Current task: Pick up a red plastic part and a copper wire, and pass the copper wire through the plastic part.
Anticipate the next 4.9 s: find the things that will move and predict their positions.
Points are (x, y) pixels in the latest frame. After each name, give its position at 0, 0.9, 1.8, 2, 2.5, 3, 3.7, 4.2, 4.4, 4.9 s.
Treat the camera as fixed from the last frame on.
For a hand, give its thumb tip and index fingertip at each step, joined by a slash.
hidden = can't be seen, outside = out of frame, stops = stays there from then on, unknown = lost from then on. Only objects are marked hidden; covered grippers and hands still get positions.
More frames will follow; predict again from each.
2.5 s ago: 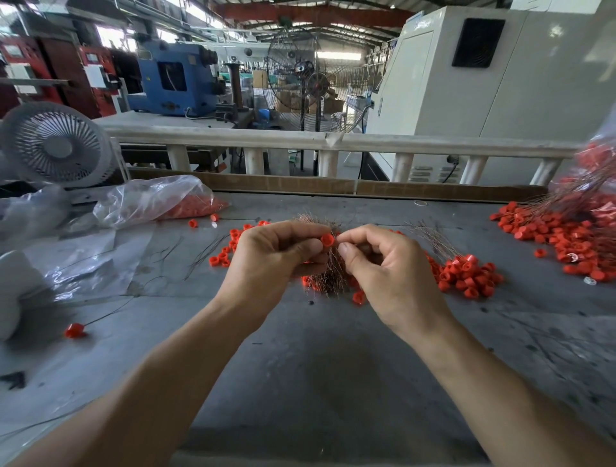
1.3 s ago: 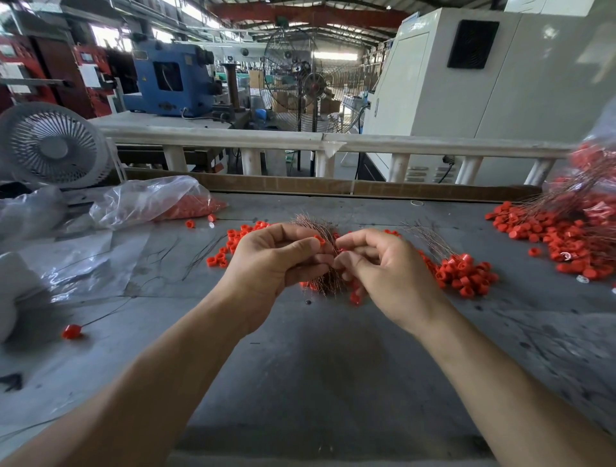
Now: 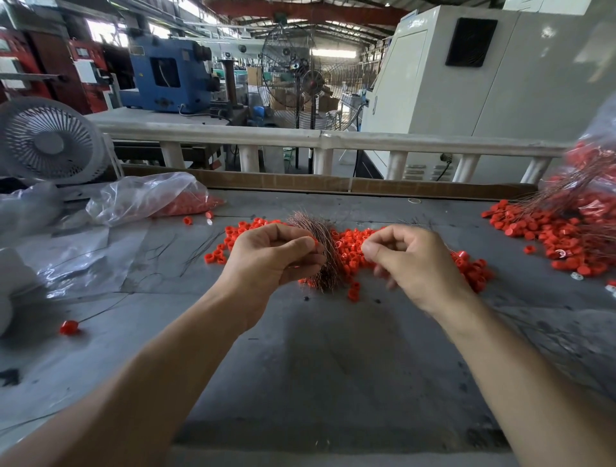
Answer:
small red plastic cap: (315, 244) (322, 240) (327, 243) (326, 242) (325, 238) (326, 235) (328, 236) (332, 236) (323, 234) (329, 238)
thin copper wire: (345, 246) (333, 242) (329, 246) (328, 245) (326, 242) (320, 243) (320, 242) (321, 241) (313, 235) (311, 225)
left hand: (310, 245)/(309, 241) (320, 245)/(318, 240) (323, 250)/(324, 246) (323, 250)/(325, 245) (322, 248)/(323, 243) (318, 237)/(330, 240) (316, 234)/(330, 243) (314, 240)/(332, 251) (313, 230)/(335, 256) (312, 231)/(324, 239)
right hand: (364, 247)/(365, 251) (341, 244)/(341, 240) (333, 251)/(329, 242) (333, 248)/(329, 240) (331, 247)/(326, 238) (328, 242)/(327, 233) (323, 241)/(330, 235) (331, 235)/(336, 239) (321, 235)/(326, 233) (325, 244)/(324, 229)

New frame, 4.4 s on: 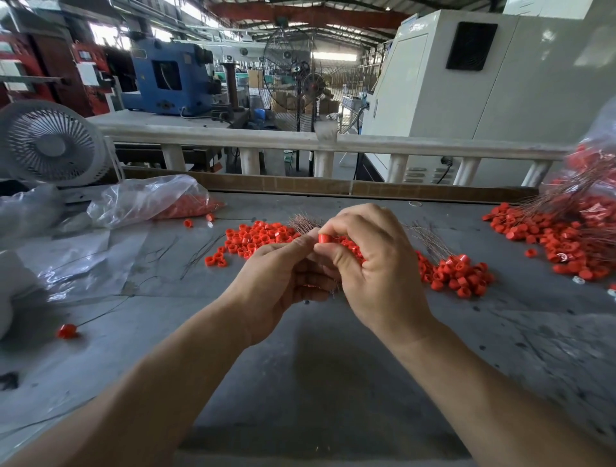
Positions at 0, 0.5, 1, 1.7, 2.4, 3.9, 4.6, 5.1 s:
small red plastic cap: (324, 238) (331, 242) (326, 251) (320, 261) hidden hidden hidden hidden
thin copper wire: (315, 239) (313, 229) (283, 215) (280, 223) (429, 241) hidden hidden hidden
left hand: (315, 234)/(336, 260) (314, 234)/(326, 243) (310, 238)/(313, 243) (291, 230)/(296, 239) (276, 249)/(282, 253) (280, 277)/(262, 277) (268, 272)/(270, 269) (299, 258)/(296, 255)
right hand: (322, 239)/(327, 237) (327, 248)/(325, 233) (325, 258)/(319, 244) (323, 267)/(314, 257) (452, 264)/(441, 254) (337, 265)/(318, 251) (337, 253)/(333, 250) (335, 253)/(339, 249)

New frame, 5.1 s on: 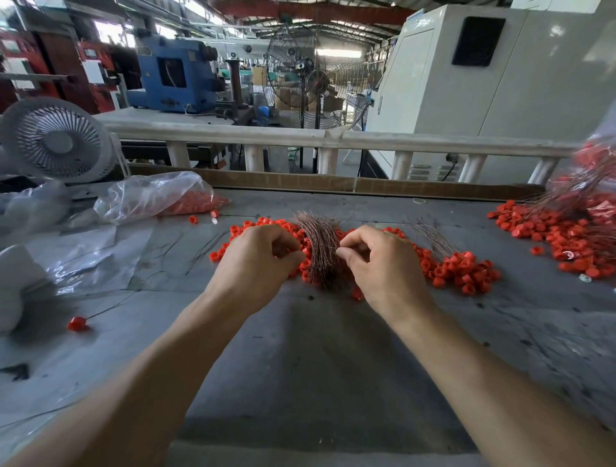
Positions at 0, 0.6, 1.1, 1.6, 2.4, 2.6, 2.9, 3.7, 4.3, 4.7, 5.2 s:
small red plastic cap: hidden (309, 240) (315, 237) (319, 235) (323, 233) (321, 234) (322, 236) (322, 238) (326, 238) (327, 237) (322, 231)
thin copper wire: (336, 249) (362, 211) (411, 203) (351, 230) (333, 240) stops
left hand: (303, 254)/(300, 250) (304, 253)/(310, 236) (317, 250)/(325, 230) (319, 250)/(325, 230) (319, 243)/(329, 227) (322, 247)/(333, 226) (319, 245)/(336, 226) (316, 247)/(336, 230) (315, 245)/(333, 231) (316, 244)/(329, 231) (314, 240)/(325, 228)
right hand: (339, 249)/(343, 245) (384, 206)/(385, 207) (441, 198)/(438, 195) (367, 234)/(356, 214) (335, 241)/(332, 241) (331, 243)/(328, 243) (334, 243)/(332, 245) (335, 242)/(332, 247) (333, 246)/(332, 253) (337, 241)/(336, 247) (341, 242)/(327, 241)

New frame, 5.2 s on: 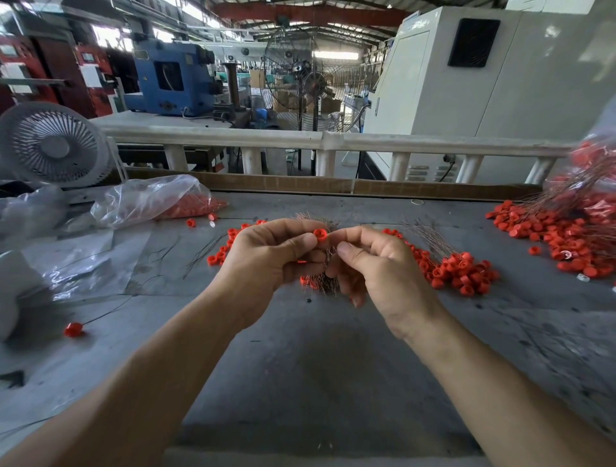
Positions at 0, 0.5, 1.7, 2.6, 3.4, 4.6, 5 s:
small red plastic cap: (320, 234) (317, 237) (315, 240) (328, 239) (330, 240) (332, 244) (336, 244)
thin copper wire: (332, 246) (333, 248) (346, 243) (333, 240) (330, 243) (325, 248) (326, 247)
left hand: (312, 243)/(323, 230) (312, 241)/(316, 236) (313, 240)/(314, 238) (323, 244)/(327, 237) (328, 247)/(330, 238) (324, 246)/(331, 250) (323, 245)/(333, 252)
right hand: (339, 245)/(325, 244) (343, 249)/(336, 244) (372, 244)/(371, 247) (341, 242)/(333, 232) (338, 246)/(332, 238) (331, 249)/(334, 243) (338, 241)/(343, 246)

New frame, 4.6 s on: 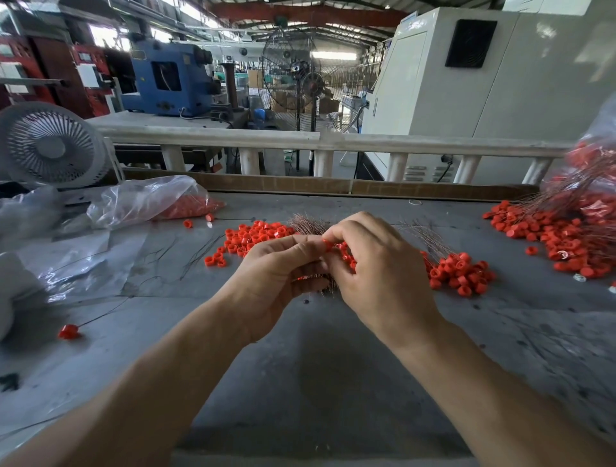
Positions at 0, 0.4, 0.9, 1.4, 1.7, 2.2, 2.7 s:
thin copper wire: (321, 248) (323, 247) (312, 232) (288, 213) (351, 225) (429, 239) (424, 236)
left hand: (320, 247)/(328, 251) (320, 246)/(330, 253) (311, 227)/(342, 248) (306, 233)/(314, 236) (306, 233)/(314, 239) (313, 252)/(323, 259) (325, 264)/(329, 280)
right hand: (328, 250)/(330, 244) (335, 242)/(340, 246) (323, 242)/(323, 235) (321, 253)/(318, 237) (347, 243)/(347, 235) (446, 260)/(445, 254) (415, 249)/(428, 249)

